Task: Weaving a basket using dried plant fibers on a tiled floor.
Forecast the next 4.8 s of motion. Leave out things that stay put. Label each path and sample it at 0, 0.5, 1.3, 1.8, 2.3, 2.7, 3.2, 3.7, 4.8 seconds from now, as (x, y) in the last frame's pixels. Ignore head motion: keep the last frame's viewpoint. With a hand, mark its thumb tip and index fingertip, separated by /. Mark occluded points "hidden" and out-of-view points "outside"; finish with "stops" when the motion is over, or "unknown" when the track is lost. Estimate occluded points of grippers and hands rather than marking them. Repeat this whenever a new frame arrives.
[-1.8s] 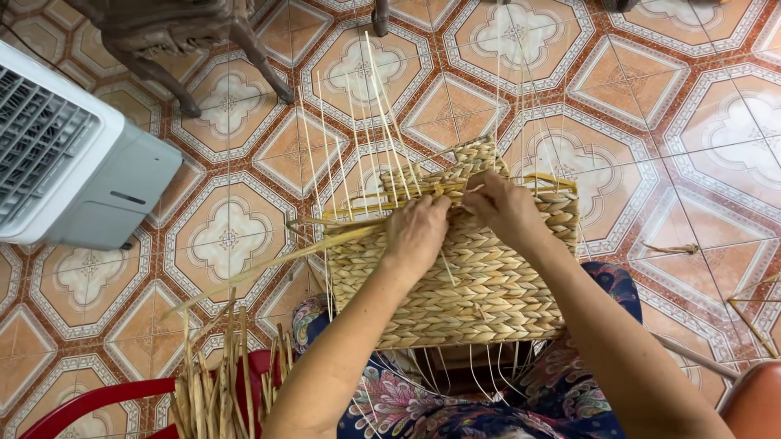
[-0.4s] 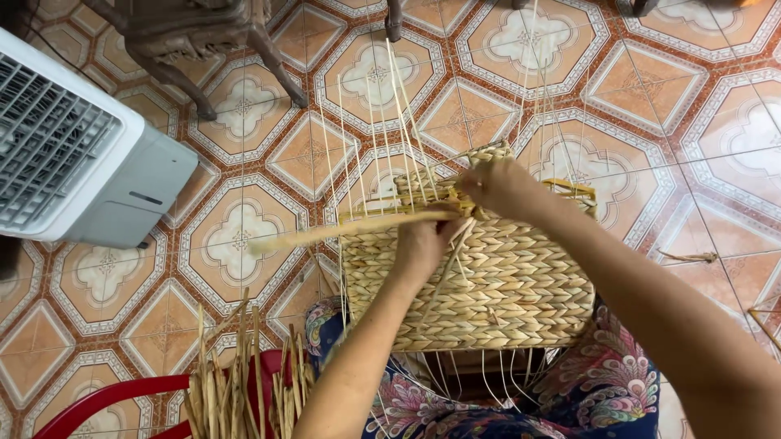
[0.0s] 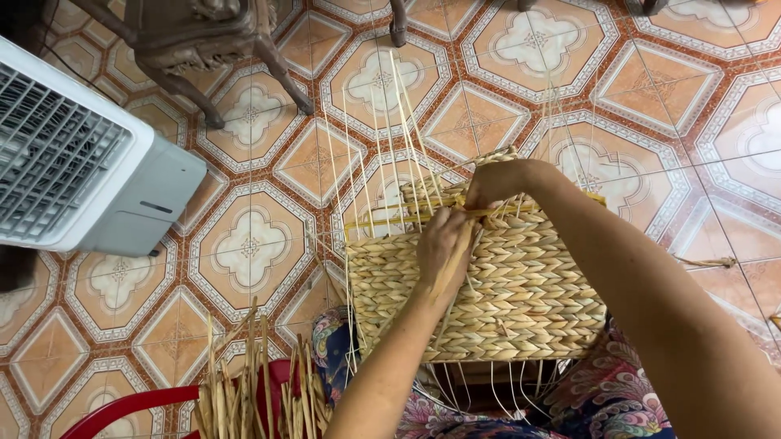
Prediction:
long dried fiber strand: (451, 262) (411, 237) (440, 229) (425, 238) (410, 247) (397, 255) (326, 273) (308, 288) (347, 249)
left hand: (470, 224)/(470, 218) (473, 226)/(467, 219) (473, 222)/(463, 219) (466, 228)/(455, 221) (462, 226)/(454, 224) (333, 274)/(344, 277) (217, 314)/(227, 309) (393, 253)/(375, 226) (446, 238)/(442, 226)
right hand: (477, 210)/(475, 216) (473, 218)/(478, 221) (482, 214)/(476, 217) (494, 204)/(499, 204) (489, 206)/(479, 211) (476, 210)/(477, 215) (472, 202)/(473, 206) (483, 211)/(481, 196) (479, 220)/(474, 208)

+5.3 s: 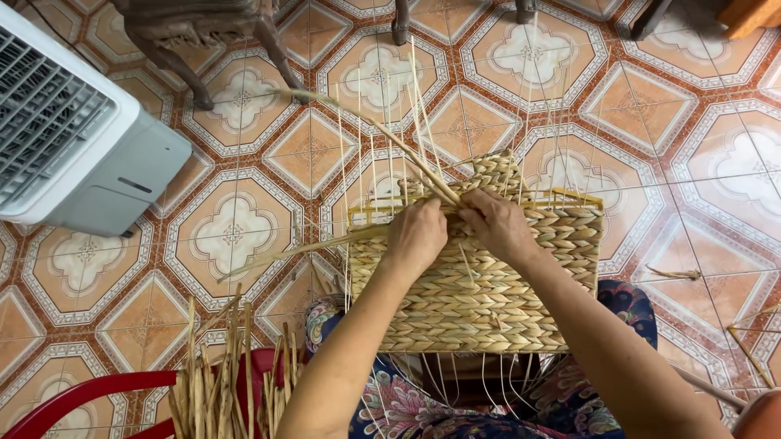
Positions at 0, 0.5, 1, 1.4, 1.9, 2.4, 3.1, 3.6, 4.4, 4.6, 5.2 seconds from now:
woven basket on yellow frame: (473, 278) (475, 276) (474, 274) (470, 275) (496, 291) (492, 293) stops
long dried fiber strand: (372, 124) (439, 184) (363, 215) (389, 248) (389, 248) (389, 248) (373, 260) (359, 264) (331, 167) (432, 183) (416, 251)
dried fiber strand: (311, 248) (335, 316) (431, 238) (426, 297) (426, 297) (426, 297) hidden hidden (332, 273) (431, 283) (422, 264)
left hand: (445, 209)/(438, 204) (460, 221)/(460, 217) (423, 217)/(419, 215) (336, 253)/(327, 246) (373, 297)/(378, 290) (371, 301)/(383, 308) (458, 271)/(443, 248) (437, 253)/(442, 246) (436, 245)/(435, 234) (450, 237)/(449, 239) (415, 250)/(400, 247)
right hand: (464, 209)/(465, 202) (462, 206)/(461, 202) (455, 209)/(462, 204) (613, 231)/(617, 218) (622, 261)/(616, 250) (612, 258)/(607, 247) (470, 234)/(470, 218) (471, 225)/(475, 220) (456, 234)/(458, 229) (461, 232)/(459, 228) (450, 234)/(456, 227)

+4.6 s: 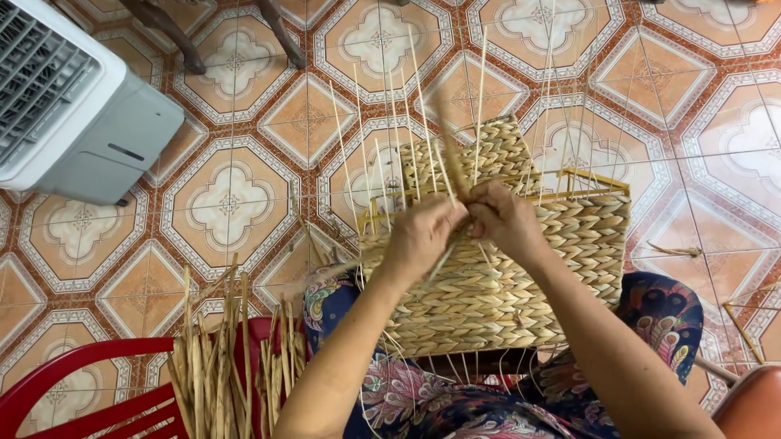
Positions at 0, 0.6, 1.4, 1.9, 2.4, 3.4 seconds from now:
long dried fiber strand: (451, 152) (432, 225) (306, 240) (313, 304) (418, 248) (303, 267)
dried fiber strand: (439, 262) (429, 243) (412, 188) (426, 193) (424, 220) hidden
left hand: (461, 214)/(460, 217) (423, 229)/(407, 225) (444, 228)/(427, 222) (451, 236)/(452, 236) (414, 231)/(408, 225) (406, 238)/(415, 226)
right hand: (471, 210)/(469, 206) (460, 212)/(466, 205) (446, 215)/(448, 208) stops

